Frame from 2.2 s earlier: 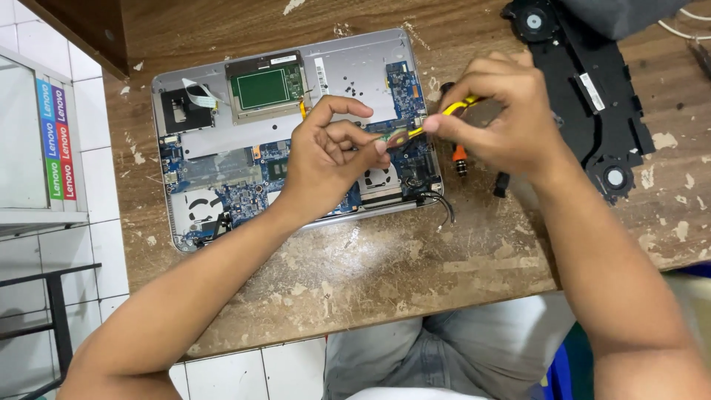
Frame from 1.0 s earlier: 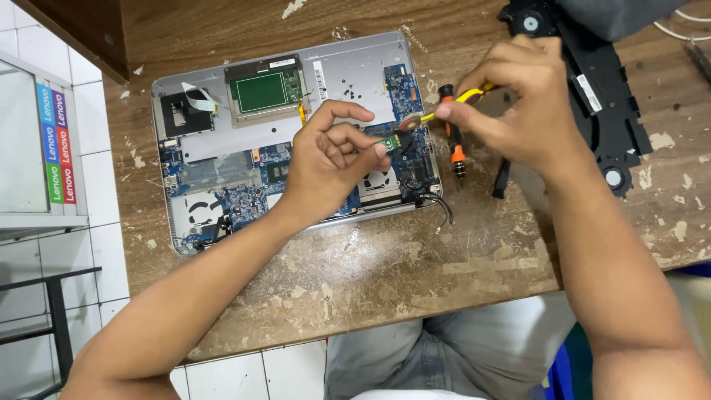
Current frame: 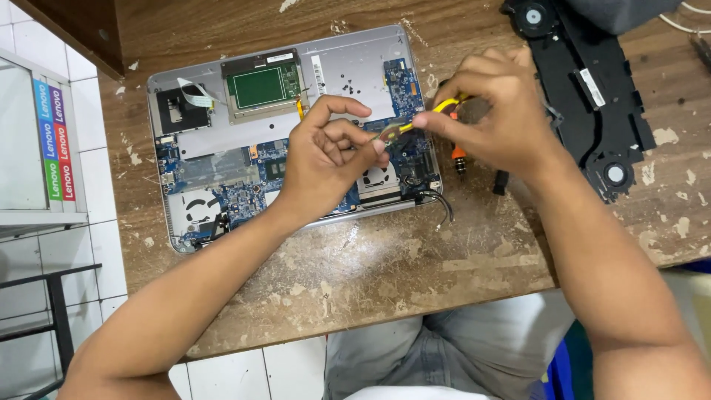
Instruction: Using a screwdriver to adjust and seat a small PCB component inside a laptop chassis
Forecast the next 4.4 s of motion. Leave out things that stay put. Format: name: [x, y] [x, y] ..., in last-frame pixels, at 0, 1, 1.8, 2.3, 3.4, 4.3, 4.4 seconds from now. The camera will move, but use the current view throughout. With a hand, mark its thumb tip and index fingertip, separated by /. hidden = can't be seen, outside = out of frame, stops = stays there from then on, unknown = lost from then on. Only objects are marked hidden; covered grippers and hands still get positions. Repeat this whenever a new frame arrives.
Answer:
yellow-handled toothbrush: [433, 112] [459, 86] [456, 90] [454, 100] [457, 96] [461, 93] [445, 114]
right hand: [414, 124]/[435, 109] [435, 89]/[463, 87] [428, 94]/[461, 88] [432, 102]/[455, 94] [428, 107]/[461, 91] [437, 95]/[470, 94] [424, 128]/[449, 109]

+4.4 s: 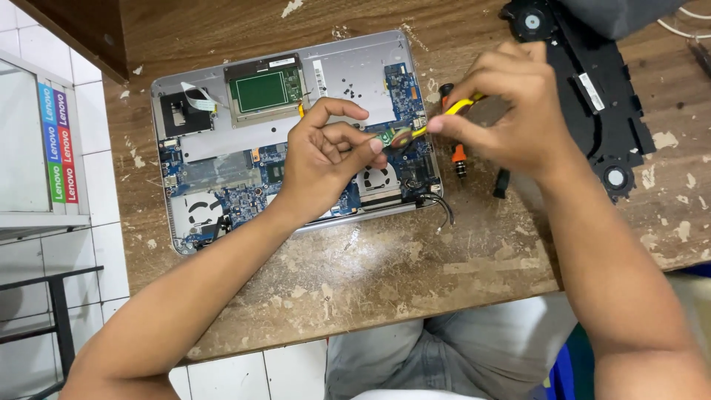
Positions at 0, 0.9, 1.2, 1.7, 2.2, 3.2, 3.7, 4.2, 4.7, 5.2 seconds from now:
yellow-handled toothbrush: [446, 116] [430, 126] [459, 93] [442, 114] [431, 132] [441, 105] [455, 92] [445, 111] [431, 127] [439, 109]
right hand: [424, 129]/[449, 110] [408, 144]/[430, 124] [434, 95]/[469, 94] [417, 124]/[445, 112] [411, 150]/[431, 128] [420, 115]/[444, 101] [434, 94]/[463, 92] [423, 117]/[452, 107] [410, 139]/[431, 124] [419, 119]/[445, 104]

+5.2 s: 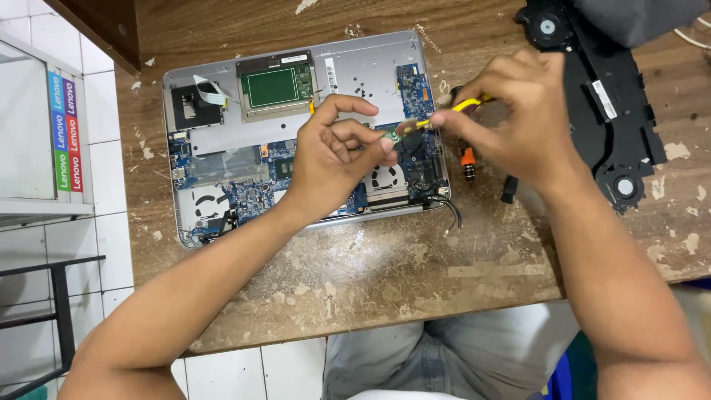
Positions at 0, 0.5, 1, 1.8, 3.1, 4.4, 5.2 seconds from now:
yellow-handled toothbrush: [451, 112] [469, 97] [456, 120] [449, 121] [440, 130] [446, 111] [446, 111]
right hand: [430, 121]/[457, 108] [445, 98]/[479, 97] [435, 126]/[461, 118] [427, 131]/[455, 119] [422, 145]/[446, 124] [424, 121]/[449, 109] [424, 118]/[452, 113]

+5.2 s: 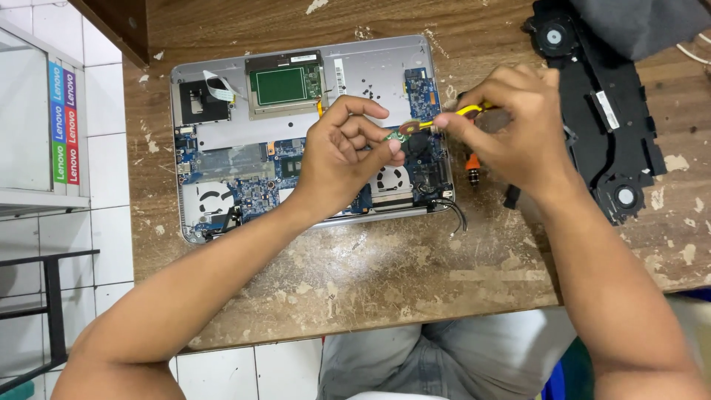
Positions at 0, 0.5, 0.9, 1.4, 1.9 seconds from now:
yellow-handled toothbrush: [454, 116] [476, 99] [471, 111] [459, 136] [448, 138]
right hand: [432, 122]/[460, 118] [455, 99]/[485, 99] [453, 105]/[468, 112] [439, 144]/[449, 148] [428, 141]/[442, 148]

